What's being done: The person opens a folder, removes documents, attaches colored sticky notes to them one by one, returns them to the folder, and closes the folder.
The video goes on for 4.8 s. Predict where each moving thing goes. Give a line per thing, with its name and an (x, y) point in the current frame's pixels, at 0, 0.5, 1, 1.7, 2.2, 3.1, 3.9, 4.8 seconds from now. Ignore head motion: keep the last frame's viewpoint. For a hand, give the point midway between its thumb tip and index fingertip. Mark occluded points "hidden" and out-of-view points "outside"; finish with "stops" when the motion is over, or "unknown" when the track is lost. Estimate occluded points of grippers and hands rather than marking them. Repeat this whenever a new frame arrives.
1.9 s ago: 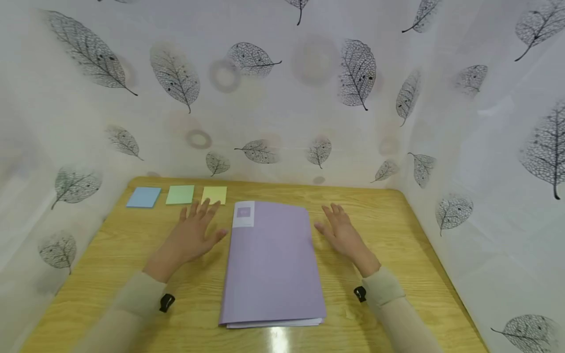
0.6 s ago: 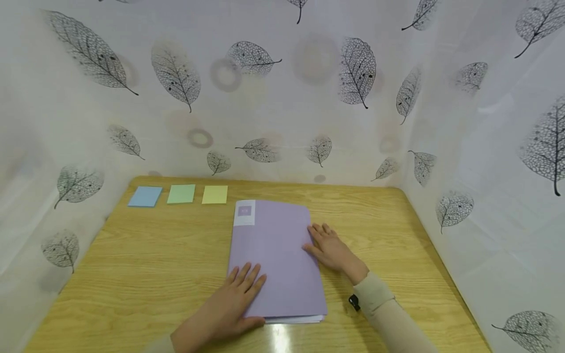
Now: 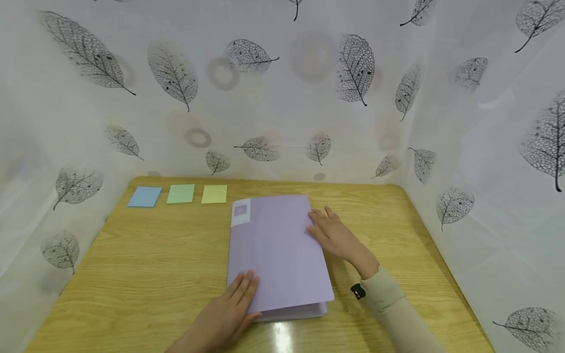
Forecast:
purple folder: (276, 253) (272, 251) (265, 248) (251, 245) (235, 251) (213, 259) stops
left hand: (258, 296) (245, 298) (235, 298) (222, 298) unknown
right hand: (308, 221) (302, 212) (310, 217) (307, 237) unknown

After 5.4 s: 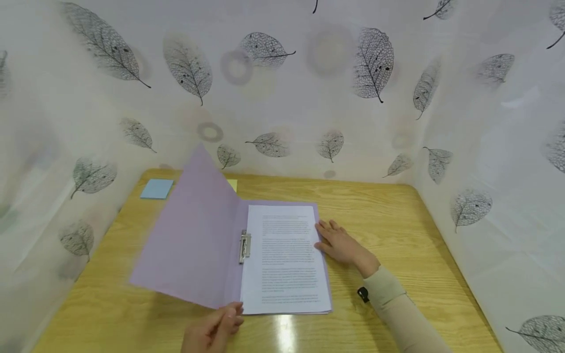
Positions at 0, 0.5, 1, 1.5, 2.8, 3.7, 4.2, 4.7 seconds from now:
left hand: (237, 303) (245, 271) (239, 279) (241, 277) (236, 272) (239, 271) (235, 262) (242, 245)

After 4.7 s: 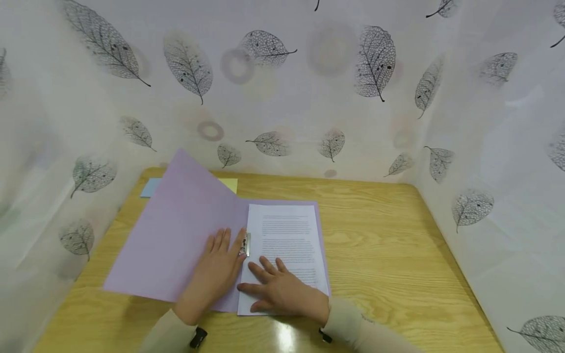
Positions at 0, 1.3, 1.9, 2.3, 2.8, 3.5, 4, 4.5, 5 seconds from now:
purple folder: (221, 245) (220, 248) (183, 257) (156, 259) (148, 261) (143, 264) stops
stack of printed documents: (283, 258) (290, 258) (309, 256) (317, 254) stops
left hand: (244, 243) (239, 240) (204, 251) (179, 254) (167, 256) (163, 256) (169, 245) (185, 214) (202, 190)
right hand: (245, 299) (253, 299) (272, 295) (281, 293) (284, 296) (284, 289) (324, 252) (338, 249) (337, 249)

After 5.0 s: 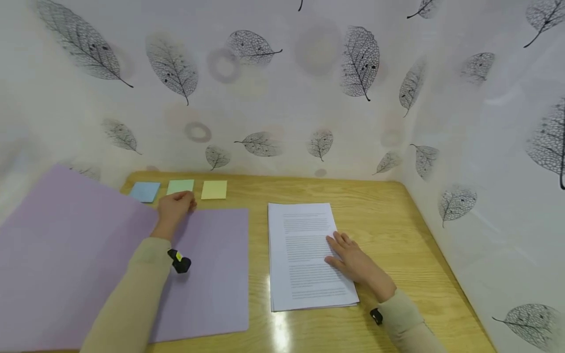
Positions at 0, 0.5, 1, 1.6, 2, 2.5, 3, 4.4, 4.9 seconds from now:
yellow sticky note pad: (215, 189) (215, 189) (216, 189) (217, 187) (232, 198) (264, 224) (271, 235) (272, 259) (269, 262)
single yellow sticky note: hidden hidden hidden hidden hidden hidden hidden (273, 246) (265, 237)
left hand: (190, 193) (209, 187) (215, 192) (214, 190) (228, 202) (260, 227) (269, 241) (263, 242) (257, 230)
right hand: (328, 248) (328, 248) (329, 249) (328, 248) (316, 237) (279, 227) (279, 232) (278, 245) (274, 253)

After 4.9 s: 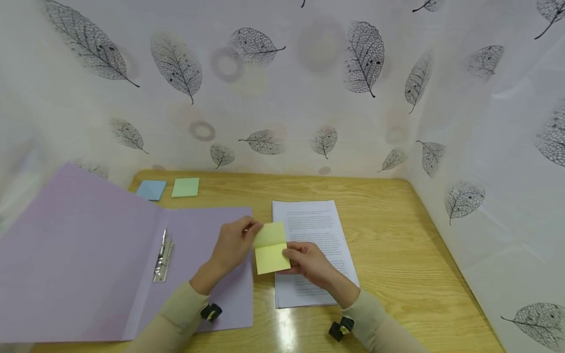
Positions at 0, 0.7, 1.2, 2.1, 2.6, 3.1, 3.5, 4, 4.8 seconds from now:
yellow sticky note pad: (273, 259) (285, 263) (361, 236) (369, 240) stops
single yellow sticky note: (269, 234) (253, 211) (256, 218) (256, 219) (256, 219) (271, 222) (283, 236) (290, 247) (294, 239)
left hand: (261, 227) (241, 209) (245, 215) (244, 216) (245, 215) (260, 221) (272, 235) (278, 233) (284, 230)
right hand: (279, 250) (293, 256) (368, 235) (378, 237) (382, 233) (309, 230) (289, 233) (294, 231) (296, 225)

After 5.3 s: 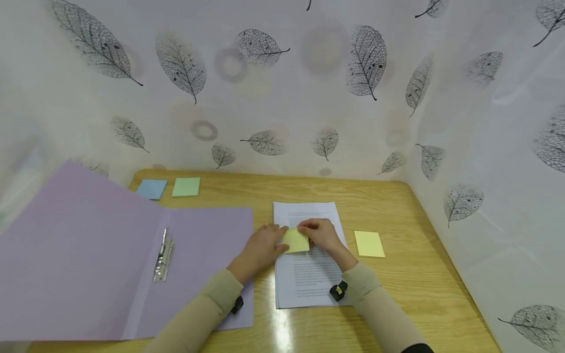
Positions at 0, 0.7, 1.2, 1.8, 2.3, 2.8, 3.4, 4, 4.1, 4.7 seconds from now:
right hand: (298, 228) (301, 227) (296, 240) (302, 240) (304, 239) (307, 239) (328, 240) (326, 239) (325, 239) (301, 241)

